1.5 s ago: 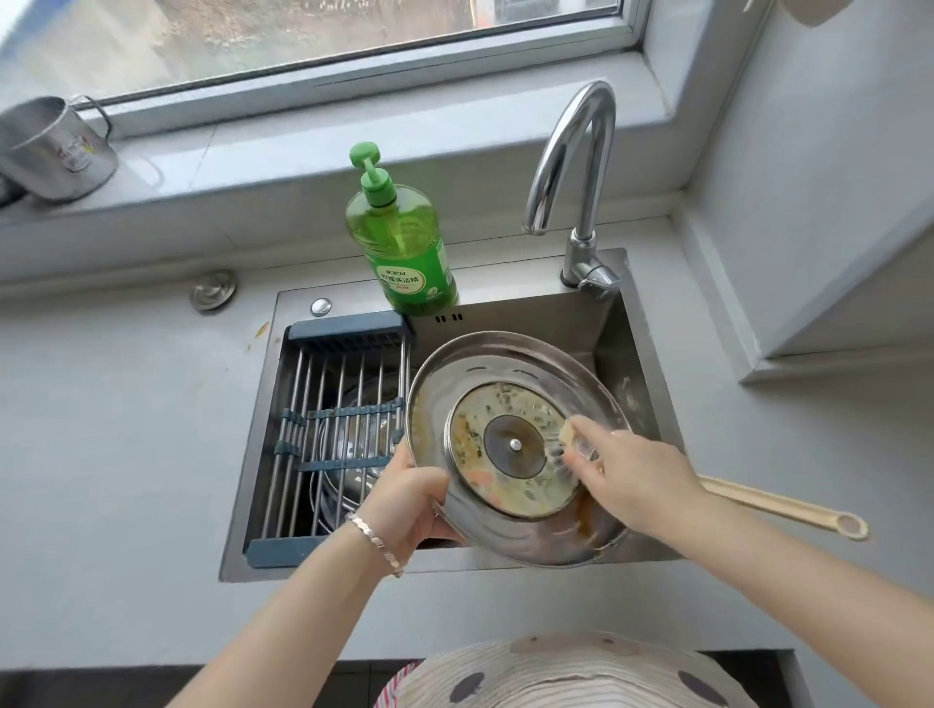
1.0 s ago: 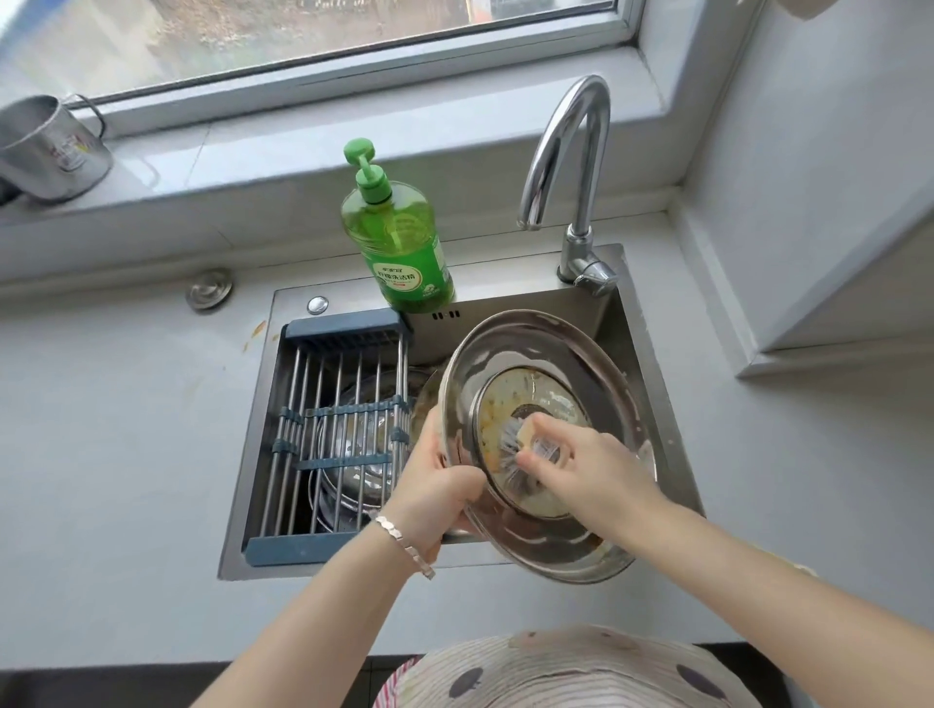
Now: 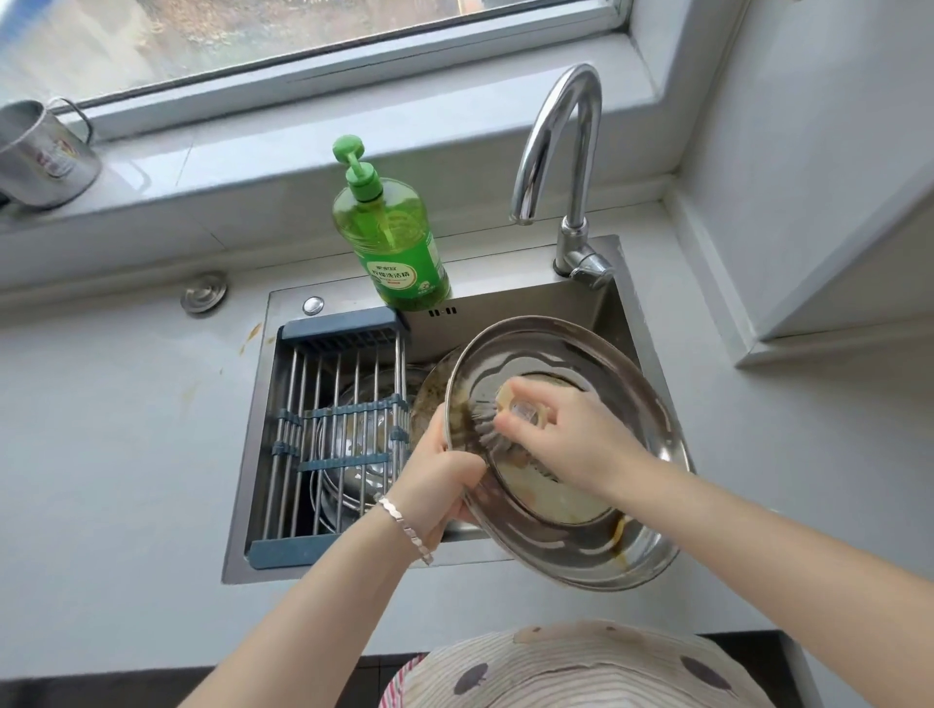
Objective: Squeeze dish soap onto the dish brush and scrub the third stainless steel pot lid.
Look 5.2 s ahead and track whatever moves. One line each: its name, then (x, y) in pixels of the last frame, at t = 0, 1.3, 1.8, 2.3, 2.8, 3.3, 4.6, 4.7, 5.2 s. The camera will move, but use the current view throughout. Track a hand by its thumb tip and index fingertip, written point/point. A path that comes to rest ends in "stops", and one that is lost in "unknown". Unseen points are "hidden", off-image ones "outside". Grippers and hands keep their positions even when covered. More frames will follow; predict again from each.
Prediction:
stainless steel pot lid with glass center: (558, 453) (547, 466) (550, 463) (572, 473) (566, 469) (542, 450) (490, 444) (490, 434) (485, 437)
long-handled dish brush: (514, 415) (544, 437) (564, 369) (517, 380) (487, 424) (486, 487) (707, 560) (706, 530) (703, 537)
left hand: (481, 483)/(500, 413) (467, 504)/(491, 432) (486, 499)/(492, 412) (487, 499)/(501, 420) (472, 484)/(481, 410) (448, 393)/(461, 390) (395, 417)/(402, 459) (392, 411)/(399, 453) (393, 401)/(396, 450)
right hand: (492, 412)/(486, 398) (522, 437)/(522, 407) (543, 361)/(546, 361) (484, 379)/(490, 369) (463, 424)/(462, 396) (451, 493)/(448, 439) (512, 536)/(512, 495) (526, 497)/(529, 464) (521, 504)/(523, 468)

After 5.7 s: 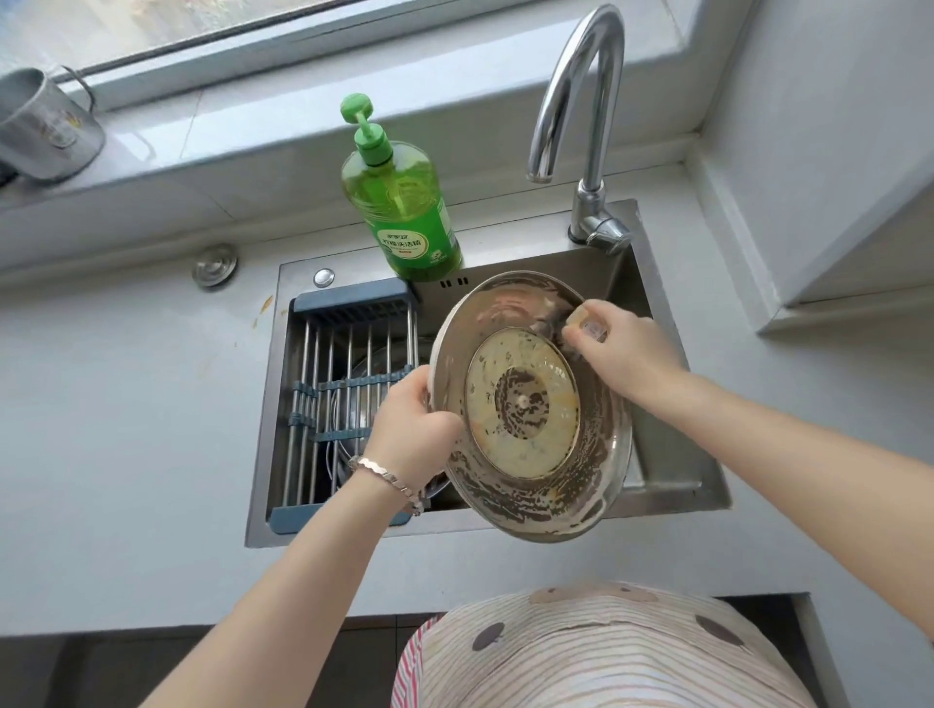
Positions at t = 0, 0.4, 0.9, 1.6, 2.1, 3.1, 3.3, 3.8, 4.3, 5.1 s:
stainless steel pot lid with glass center: (527, 404) (544, 417) (545, 423) (529, 425) (520, 438) (527, 402) (528, 401) (517, 402) (512, 370) (505, 353)
long-handled dish brush: (584, 328) (590, 335) (584, 345) (693, 347) (694, 365) (720, 354) (712, 342) (699, 354) (648, 276) (653, 294)
left hand: (450, 426)/(460, 405) (470, 429)/(488, 395) (473, 426)/(495, 384) (473, 348)/(491, 365) (453, 371)/(484, 378) (469, 332)/(475, 340) (471, 349)/(483, 347) (444, 341)/(463, 338) (419, 328)/(437, 347) (395, 306)/(402, 319)
right hand: (567, 320)/(571, 308) (568, 319)/(569, 317) (554, 334)/(553, 331) (527, 291)/(546, 260) (542, 326)/(557, 303) (578, 299)/(580, 273) (561, 308)/(564, 280) (566, 304)/(569, 279) (610, 279)/(605, 257) (603, 293)/(617, 287)

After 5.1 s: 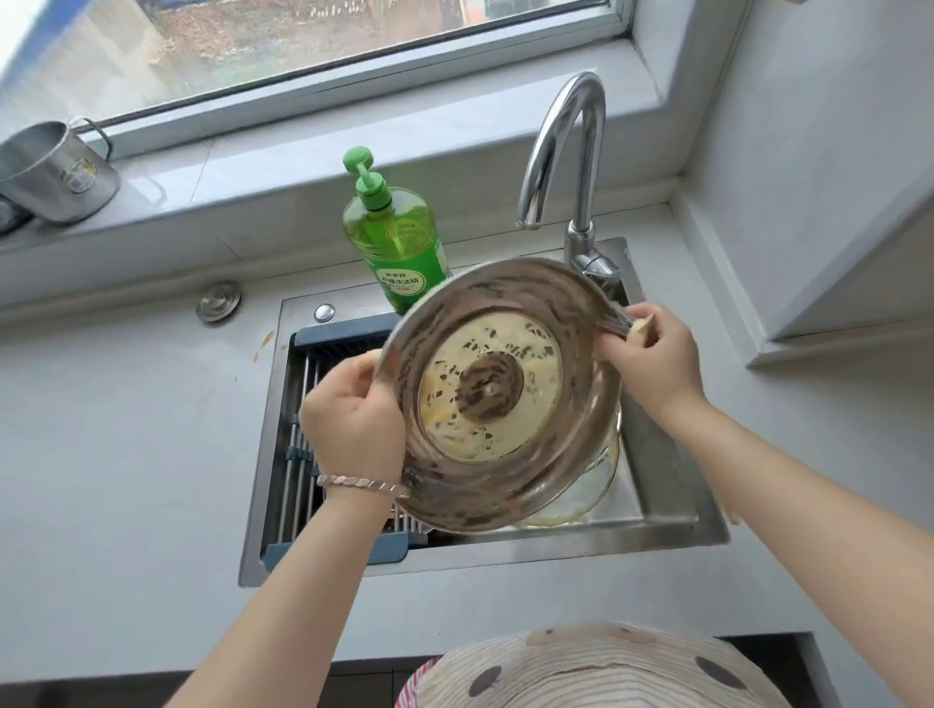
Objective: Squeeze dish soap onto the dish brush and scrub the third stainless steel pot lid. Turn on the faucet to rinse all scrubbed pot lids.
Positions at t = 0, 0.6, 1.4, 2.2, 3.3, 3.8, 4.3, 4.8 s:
stainless steel pot lid with glass center: (496, 391) (434, 404) (548, 366) (511, 376) (453, 373) stops
long-handled dish brush: (639, 333) (621, 423) (641, 351) (580, 277) (609, 404) (599, 407) (605, 425) (619, 453)
left hand: (391, 347)/(398, 359) (347, 405)/(348, 427) (500, 360)/(503, 359) (466, 386)/(448, 379) (509, 288)/(537, 300) (521, 293)/(536, 292) (504, 290)/(500, 294) (488, 280)/(514, 295)
right hand: (591, 331)/(605, 326) (589, 429)/(607, 426) (614, 358)/(627, 362) (563, 299)/(571, 281) (522, 273)/(514, 330) (514, 312)/(511, 321) (526, 330)/(514, 343) (488, 282)/(490, 300)

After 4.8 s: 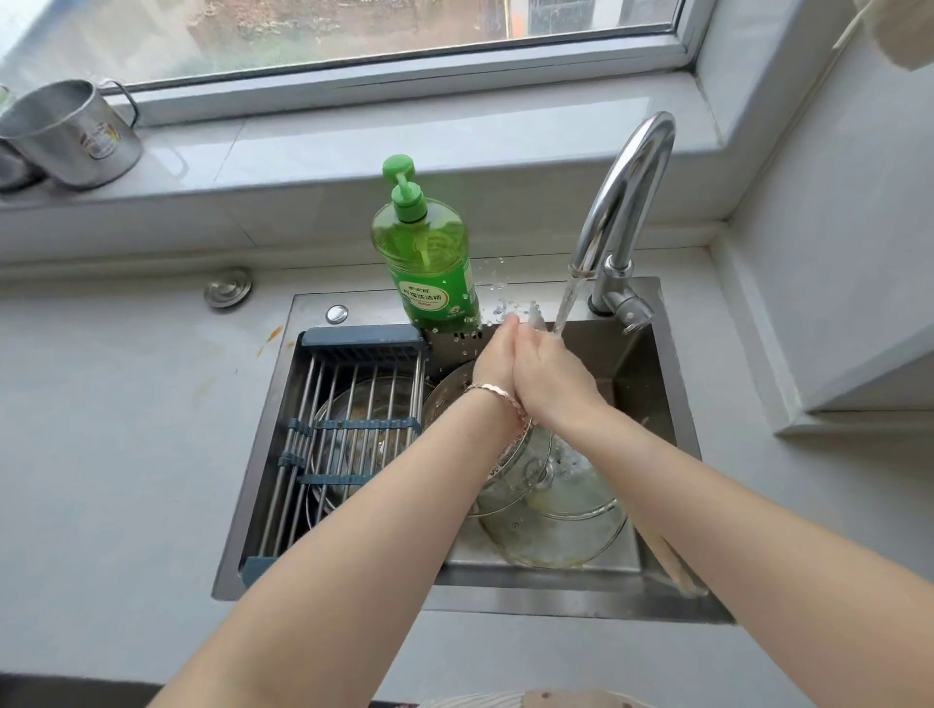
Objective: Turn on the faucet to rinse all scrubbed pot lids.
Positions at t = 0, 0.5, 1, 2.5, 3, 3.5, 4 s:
stainless steel pot lid with glass center: (452, 401) (452, 401) (490, 419) (553, 413) (567, 424) (517, 441) (530, 464)
long-handled dish brush: (652, 540) (592, 394) (698, 482) (737, 420) stops
left hand: (520, 315)/(546, 335) (538, 381)/(536, 385) (495, 454)/(494, 453) (483, 470)/(496, 424) (491, 473)/(503, 431) (497, 418)/(492, 440) (445, 467)/(449, 469)
right hand: (521, 319)/(518, 334) (567, 393)/(592, 386) (649, 387)/(652, 396) (494, 476)/(507, 407) (492, 402)/(504, 350) (575, 465)/(573, 480) (629, 470)/(622, 479)

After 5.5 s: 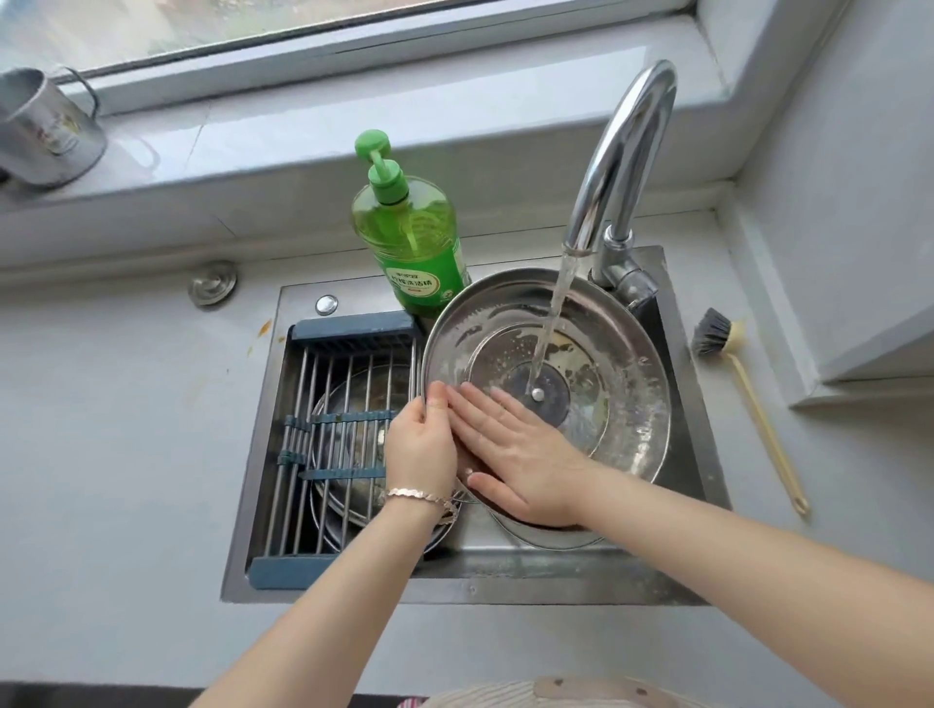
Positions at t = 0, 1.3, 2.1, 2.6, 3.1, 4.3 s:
stainless steel pot lid with glass center: (543, 394) (545, 455) (543, 430) (532, 466) (537, 435) (578, 387)
left hand: (436, 379)/(454, 422) (433, 458)/(450, 476) (518, 455)/(475, 467) (491, 408)/(499, 436) (498, 365)/(509, 389) (479, 357)/(466, 393)
right hand: (461, 466)/(446, 399) (651, 435)/(645, 426) (641, 410)/(625, 398) (619, 340)/(604, 353) (531, 306)/(510, 308) (643, 303)/(681, 350)

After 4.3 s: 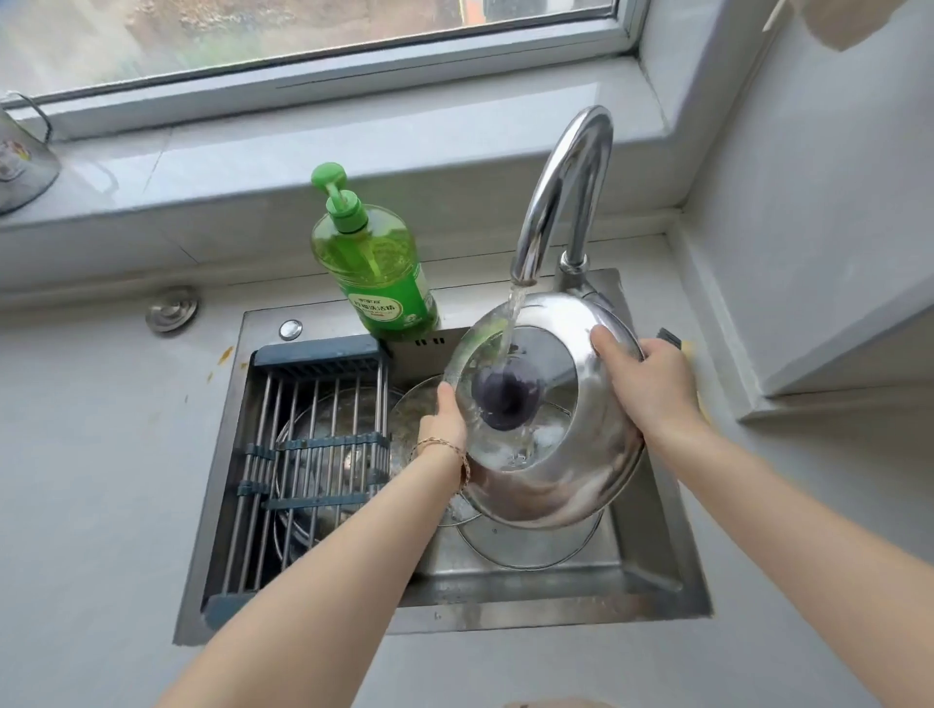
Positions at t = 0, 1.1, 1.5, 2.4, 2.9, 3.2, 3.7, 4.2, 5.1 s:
stainless steel pot lid with glass center: (537, 409) (454, 458) (493, 477) (297, 460) (332, 450) (343, 441) (344, 440) (329, 450) (329, 450)
glass pot lid with metal knob: (416, 423) (416, 423) (416, 423) (416, 423) (416, 423) (414, 416) (475, 413) (522, 487) (512, 480)
left hand: (442, 381)/(432, 416) (385, 380)/(367, 419) (437, 449)/(450, 492) (281, 419)/(277, 426) (328, 427)/(312, 423) (328, 415)/(308, 414) (367, 419)/(342, 387) (401, 418)/(454, 449) (390, 403)/(443, 432)
right hand: (594, 327)/(630, 371) (531, 415)/(529, 446) (532, 383)/(578, 421) (354, 409)/(358, 420) (493, 496)/(497, 503) (482, 483)/(492, 488) (550, 452)/(559, 436) (635, 456)/(632, 434) (402, 479)/(395, 403)

